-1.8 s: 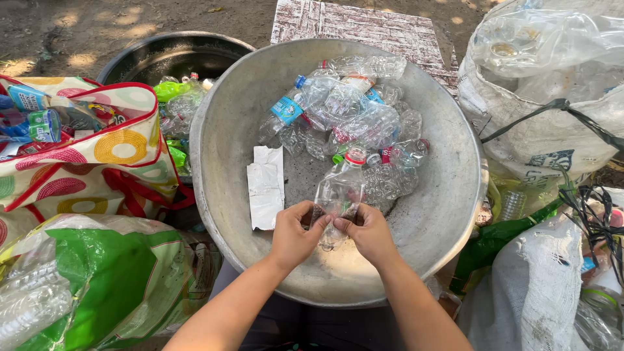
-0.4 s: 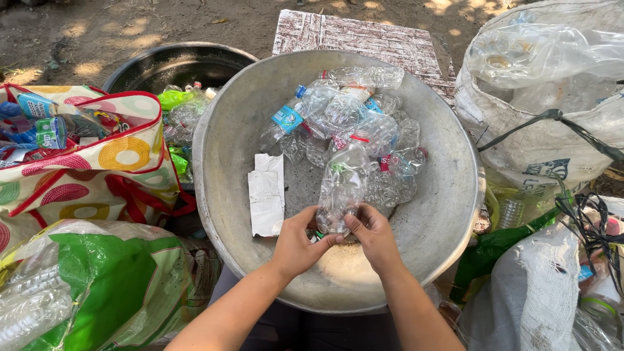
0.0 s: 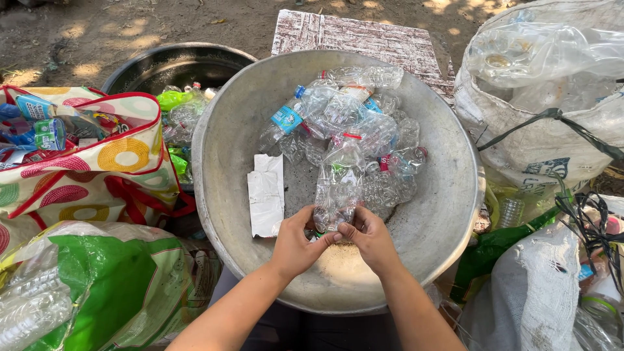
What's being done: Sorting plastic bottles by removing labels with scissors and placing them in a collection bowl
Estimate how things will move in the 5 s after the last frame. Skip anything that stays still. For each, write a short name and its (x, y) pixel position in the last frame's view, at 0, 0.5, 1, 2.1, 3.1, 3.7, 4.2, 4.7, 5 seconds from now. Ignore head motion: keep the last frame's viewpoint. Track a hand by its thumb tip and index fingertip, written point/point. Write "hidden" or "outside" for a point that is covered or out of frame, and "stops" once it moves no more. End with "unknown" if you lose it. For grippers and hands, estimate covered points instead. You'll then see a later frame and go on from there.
clear plastic bottle with red neck ring: (339, 184) (339, 185) (331, 200) hidden hidden hidden hidden hidden hidden
clear ribbed plastic bottle with white neck ring: (381, 191) (381, 191) (381, 191) (381, 191) (381, 191) (351, 179) (334, 177) (329, 180) (325, 182)
left hand: (346, 237)/(326, 215) (346, 236)/(328, 215) (329, 251)/(321, 221) (265, 199)/(275, 210) (313, 205)/(313, 178) (315, 207)/(312, 180) (324, 201)/(321, 174) (322, 223)/(311, 187) (317, 216)/(310, 192)
right hand: (340, 224)/(340, 212) (338, 222)/(339, 216) (339, 246)/(336, 231) (153, 308)/(80, 274) (384, 192)/(387, 172) (357, 180)/(363, 173) (333, 177)/(334, 167) (331, 218)/(334, 206) (327, 211)/(330, 207)

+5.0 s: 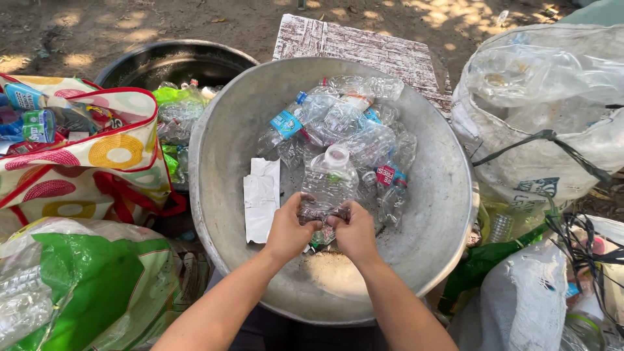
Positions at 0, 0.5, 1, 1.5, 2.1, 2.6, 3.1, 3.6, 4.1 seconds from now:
clear ribbed plastic bottle with white neck ring: (328, 189) (335, 165) (335, 166) (329, 167) (326, 172) (330, 173) (339, 168) (345, 177) (337, 192)
left hand: (322, 224)/(315, 200) (337, 229)/(316, 186) (327, 219)/(311, 186) (314, 207)/(309, 195) (317, 208)/(309, 208) (317, 214)/(313, 207) (323, 209)/(315, 201) (328, 216)/(324, 209) (321, 207)/(318, 199)
right hand: (329, 218)/(332, 215) (330, 212)/(334, 209) (332, 206)/(334, 208) (325, 209)/(326, 208) (323, 214)/(326, 213) (326, 213)/(328, 208) (334, 207)/(335, 203) (344, 203)/(344, 199) (335, 207)/(338, 203)

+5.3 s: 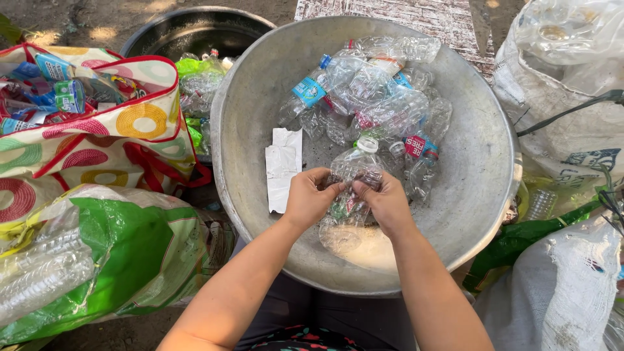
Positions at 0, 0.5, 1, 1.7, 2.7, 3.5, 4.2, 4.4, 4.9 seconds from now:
clear ribbed plastic bottle with white neck ring: (351, 193) (347, 203) (348, 219) (341, 219) (334, 221) (343, 211) (338, 205) (345, 199) (348, 180)
left hand: (342, 184)/(339, 179) (338, 179)/(334, 169) (342, 187)/(337, 177) (347, 182)/(344, 174) (342, 179)/(338, 182) (346, 182)/(341, 168) (341, 178)/(335, 166) (342, 179)/(335, 164) (338, 179)/(328, 174)
right hand: (356, 186)/(358, 181) (351, 189)/(355, 177) (354, 186)/(355, 193) (346, 183)/(351, 184) (340, 184)/(350, 192) (343, 183)/(350, 185) (338, 188)/(344, 190) (351, 179)/(353, 183) (350, 188)/(353, 186)

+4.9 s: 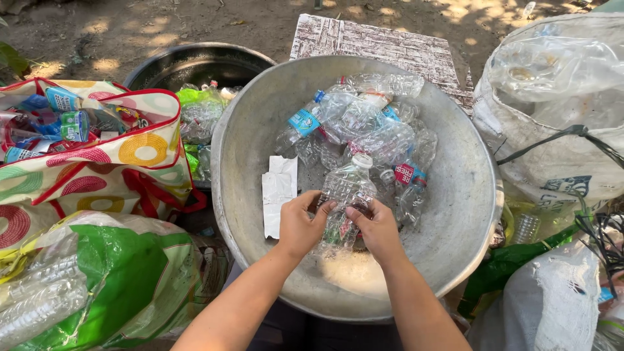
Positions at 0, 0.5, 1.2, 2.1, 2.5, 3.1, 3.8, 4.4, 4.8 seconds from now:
clear ribbed plastic bottle with white neck ring: (344, 204) (352, 201) (351, 194) (360, 180) (359, 182) (365, 190) (351, 209) (350, 222) (351, 226)
left hand: (335, 203)/(325, 198) (333, 208)/(329, 206) (331, 208)/(328, 206) (342, 215)/(330, 195) (338, 212)/(330, 196) (348, 219)/(338, 202) (343, 220)/(334, 232) (338, 215)/(334, 233) (339, 216)/(331, 232)
right hand: (346, 211)/(349, 210) (351, 205)/(353, 210) (352, 210)/(353, 207) (349, 210)/(349, 203) (341, 221)/(344, 219) (361, 207)/(364, 201) (347, 218)/(351, 216) (351, 215)/(354, 214) (356, 211)/(360, 210)

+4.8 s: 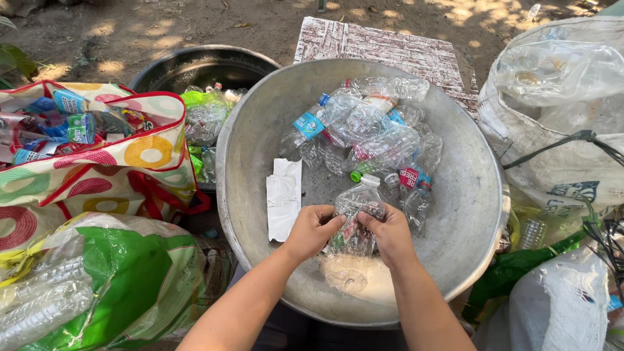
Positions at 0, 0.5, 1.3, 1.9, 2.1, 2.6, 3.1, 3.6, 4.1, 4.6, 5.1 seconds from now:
clear ribbed plastic bottle with white neck ring: (354, 229) (367, 217) (384, 215) (301, 185) (211, 71) hidden hidden hidden hidden hidden hidden
clear ribbed plastic bottle with bare neck: (387, 147) (387, 147) (387, 147) (387, 147) (387, 147) (387, 147) (387, 147) (388, 169) (365, 184) (365, 185) (365, 193)
left hand: (341, 219)/(333, 235) (353, 229)/(349, 229) (358, 278)/(355, 219) (278, 247)/(261, 205) (220, 125)/(200, 120) (294, 169)/(282, 147) (358, 218)/(350, 204) (360, 206)/(355, 198) (356, 214)/(341, 183) (356, 224)/(352, 203) (352, 219)/(349, 211)
right hand: (359, 213)/(363, 213) (394, 194)/(396, 193) (380, 265)/(386, 233) (315, 238)/(318, 197) (267, 119)/(286, 101) (435, 156)/(442, 143) (448, 191)/(457, 181) (402, 168)/(420, 155) (377, 229)/(378, 210) (367, 223)/(373, 214) (360, 223)/(366, 216)

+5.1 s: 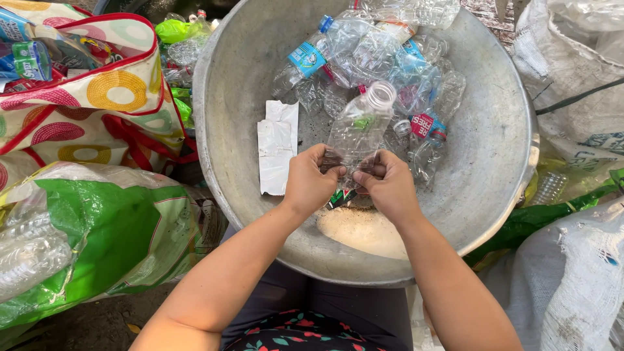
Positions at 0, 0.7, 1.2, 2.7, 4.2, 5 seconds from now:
clear ribbed plastic bottle with bare neck: (359, 137) (353, 127) (361, 144) (351, 159) (349, 164) (351, 181)
left hand: (346, 169)/(342, 159) (351, 170)/(343, 154) (356, 182)/(349, 168) (353, 165)/(338, 175) (345, 166)/(340, 170) (346, 168)/(348, 164)
right hand: (355, 173)/(361, 166) (353, 174)/(359, 160) (359, 165)/(369, 155) (349, 174)/(361, 181) stops

